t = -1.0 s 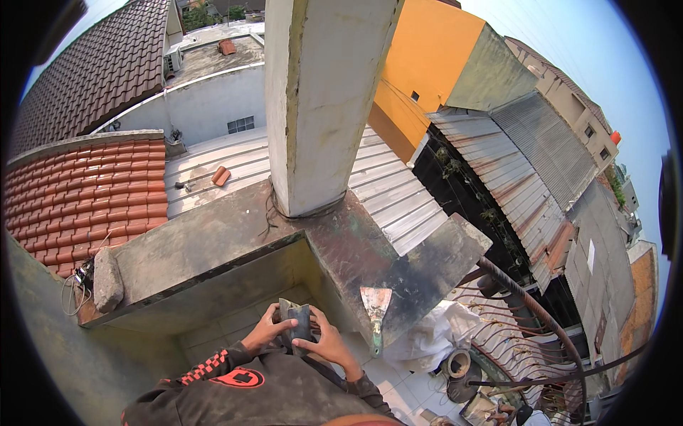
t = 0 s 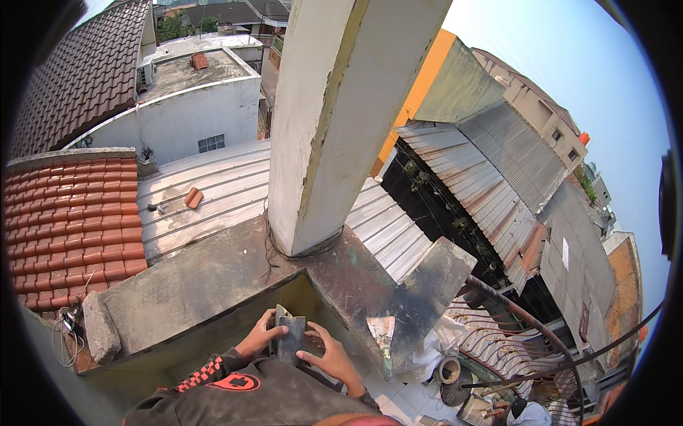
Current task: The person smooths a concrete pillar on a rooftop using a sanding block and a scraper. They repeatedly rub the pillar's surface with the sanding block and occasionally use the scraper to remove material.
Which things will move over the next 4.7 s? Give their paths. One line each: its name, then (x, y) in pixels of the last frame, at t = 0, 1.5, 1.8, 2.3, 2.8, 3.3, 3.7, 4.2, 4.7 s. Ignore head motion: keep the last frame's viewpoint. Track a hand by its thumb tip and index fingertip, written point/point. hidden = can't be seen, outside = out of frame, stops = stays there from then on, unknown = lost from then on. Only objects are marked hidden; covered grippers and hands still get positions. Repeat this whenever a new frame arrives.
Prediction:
dark gray sandpaper block: (289, 335) (275, 326) (270, 314) (251, 285) (256, 285) (294, 276) (303, 273) (267, 284) (264, 280)
metal scraper with green handle: (383, 342) (360, 327) (342, 294) (337, 278) (330, 274) stops
left hand: (287, 329)/(284, 314) (272, 312)/(277, 302) (262, 299)/(266, 289) (245, 276)/(239, 267) (261, 269)/(252, 262) (311, 274)/(297, 262) (317, 282)/(295, 257) (260, 275)/(256, 266) (232, 320)/(237, 308)
right hand: (299, 353)/(312, 325) (340, 351)/(354, 335) (327, 312)/(331, 305) (315, 299)/(329, 286) (309, 293)/(316, 273) (297, 309)/(303, 269) (296, 304)/(297, 281) (267, 291)/(263, 285) (263, 281)/(265, 274)

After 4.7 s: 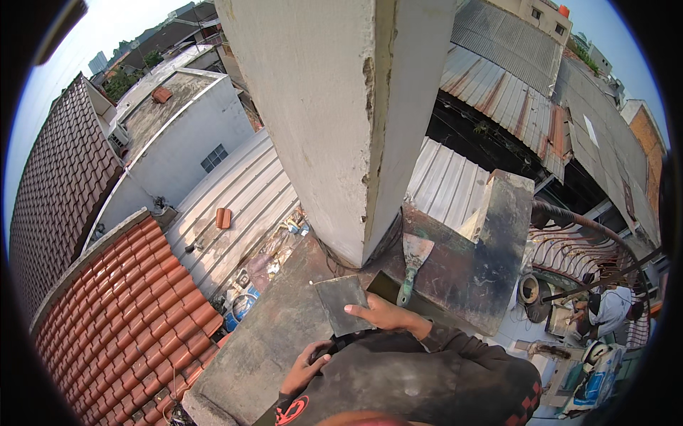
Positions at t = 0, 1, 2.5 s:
dark gray sandpaper block: (345, 305) (459, 172) (475, 105)
left hand: (330, 357)/(328, 340) (325, 352)/(324, 331) (415, 15)/outside
right hand: (346, 309)/(341, 295) (461, 177)/(458, 158) (502, 114)/(493, 98)

